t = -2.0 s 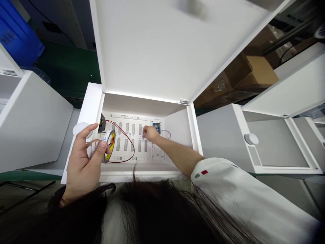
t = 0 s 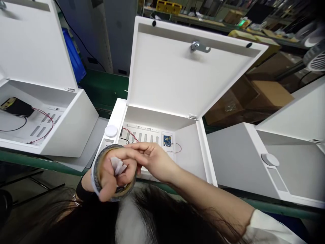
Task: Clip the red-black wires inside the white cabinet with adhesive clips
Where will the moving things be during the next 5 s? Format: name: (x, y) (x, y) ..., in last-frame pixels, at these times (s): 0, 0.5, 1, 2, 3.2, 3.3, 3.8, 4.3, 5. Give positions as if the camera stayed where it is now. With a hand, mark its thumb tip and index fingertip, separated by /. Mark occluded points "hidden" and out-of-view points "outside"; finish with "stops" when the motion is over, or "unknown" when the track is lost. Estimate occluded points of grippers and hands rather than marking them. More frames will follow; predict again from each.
roll of double-sided tape: (115, 173) (80, 193) (88, 189) hidden (85, 192) (85, 192) (82, 193) (80, 202) (83, 198)
bunch of white plastic clips: (118, 165) (100, 159) (84, 154) (104, 141) (102, 140) (103, 140) (101, 141) (100, 142) (102, 140)
right hand: (129, 154)/(123, 148) (104, 161)/(97, 154) (117, 162)/(112, 157) (155, 146)/(154, 145) (156, 144)/(154, 144) (155, 144)/(155, 144) (155, 142)/(156, 143) (154, 143)/(155, 143) (156, 147)/(156, 147)

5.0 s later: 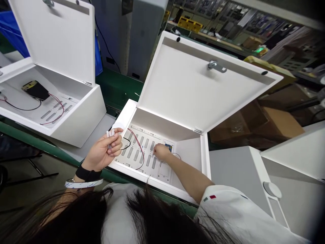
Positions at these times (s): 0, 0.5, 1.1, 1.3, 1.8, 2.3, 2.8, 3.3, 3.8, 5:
roll of double-sided tape: (84, 184) (83, 181) (82, 182) (82, 182) (79, 182) (79, 182) (79, 182) (79, 183) (80, 194) (73, 183)
bunch of white plastic clips: (110, 134) (111, 134) (111, 134) (111, 134) (110, 134) (110, 134) (110, 134) (110, 134) (122, 141) (109, 137)
scraps of tape backing paper: hidden hidden hidden hidden hidden hidden hidden (157, 147) (136, 140) (125, 133)
left hand: (119, 135)/(121, 131) (119, 136)/(122, 131) (119, 136)/(121, 132) (119, 136)/(121, 132) (119, 136)/(121, 132) (119, 137)/(121, 132) (119, 136)/(121, 132) (119, 136)/(122, 132) (134, 141)/(134, 141) (123, 133)/(126, 135)
right hand: (155, 153)/(156, 153) (154, 155)/(155, 157) (153, 157)/(154, 159) (152, 157)/(153, 159) (155, 155)/(155, 157) (153, 157)/(154, 159) (152, 157)/(153, 158) (160, 148)/(160, 148) (140, 145)/(140, 145) (144, 148)/(143, 148)

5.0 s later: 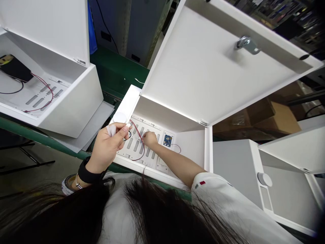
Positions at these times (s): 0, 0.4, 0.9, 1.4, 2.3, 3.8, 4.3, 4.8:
roll of double-sided tape: (71, 186) (71, 185) (70, 185) (70, 184) (68, 184) (69, 180) stops
right hand: (144, 139)/(143, 139) (144, 138)/(143, 137) (145, 137)/(143, 137) (150, 136)/(148, 137) (133, 134)/(131, 134) (132, 133)/(132, 132) (132, 133)/(132, 132) (133, 133)/(131, 135)

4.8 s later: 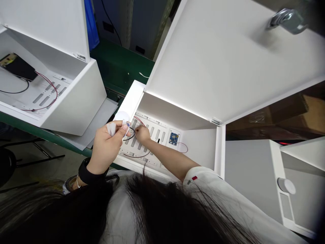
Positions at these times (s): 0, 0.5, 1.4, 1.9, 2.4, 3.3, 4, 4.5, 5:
roll of double-sided tape: (69, 185) (69, 185) (70, 187) (69, 187) (73, 193) hidden hidden hidden outside
bunch of white plastic clips: (111, 128) (111, 128) (111, 129) (111, 128) (110, 128) (162, 165) (168, 162) (173, 160) (151, 169)
scraps of tape backing paper: (126, 123) (126, 124) (127, 124) (126, 125) (127, 124) (192, 183) hidden hidden hidden
left hand: (128, 125)/(128, 126) (128, 124)/(128, 126) (128, 125)/(128, 126) (129, 125)/(128, 126) (129, 126)/(129, 123) (194, 180)/(175, 165) unknown
right hand: (137, 131)/(135, 133) (135, 133)/(134, 134) (134, 145)/(132, 145) (138, 137)/(133, 132) (138, 133)/(136, 132) (207, 208)/(206, 185) outside outside (165, 170)/(164, 167)

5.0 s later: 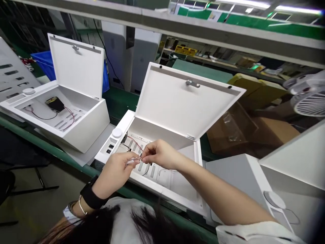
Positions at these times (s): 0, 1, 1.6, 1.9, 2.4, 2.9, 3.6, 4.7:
roll of double-sided tape: (74, 216) (83, 183) hidden hidden hidden hidden hidden (83, 178)
bunch of white plastic clips: (132, 161) (116, 142) (117, 142) (117, 141) (117, 142) (117, 142) (116, 143) (115, 143)
white plastic clip: (141, 159) (134, 149) (132, 150) hidden hidden hidden (128, 148) (128, 148)
left hand: (138, 158)/(139, 162) (121, 140)/(121, 141) (123, 140)/(122, 141) (123, 141)/(122, 141) (124, 140)/(123, 141) (124, 140)/(123, 141) (125, 142)/(125, 141) (123, 140)/(124, 143)
right hand: (140, 161)/(141, 161) (135, 151)/(133, 153) (134, 153)/(132, 155) (134, 153)/(133, 155) (134, 153)/(133, 154) (131, 151)/(130, 150) (141, 144)/(138, 145) (131, 152)/(128, 153)

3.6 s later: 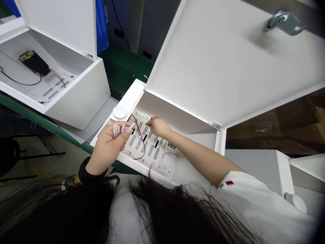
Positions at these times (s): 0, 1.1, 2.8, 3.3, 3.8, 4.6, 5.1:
bunch of white plastic clips: (118, 130) (116, 130) (116, 128) (124, 134) (127, 140) (112, 125) (115, 125)
white plastic clip: hidden hidden hidden (137, 131) (147, 148) (145, 136) (144, 136)
left hand: (132, 129)/(131, 127) (128, 127)/(129, 129) (127, 126)/(130, 124) (137, 132)/(141, 134) (147, 146)/(143, 145) (125, 125)/(125, 122) (127, 126)/(127, 124)
right hand: (148, 126)/(145, 126) (136, 133)/(132, 133) (138, 137)/(140, 136) (136, 121)/(132, 123) (148, 149)/(148, 142) (149, 140)/(145, 138) (148, 139)/(144, 138)

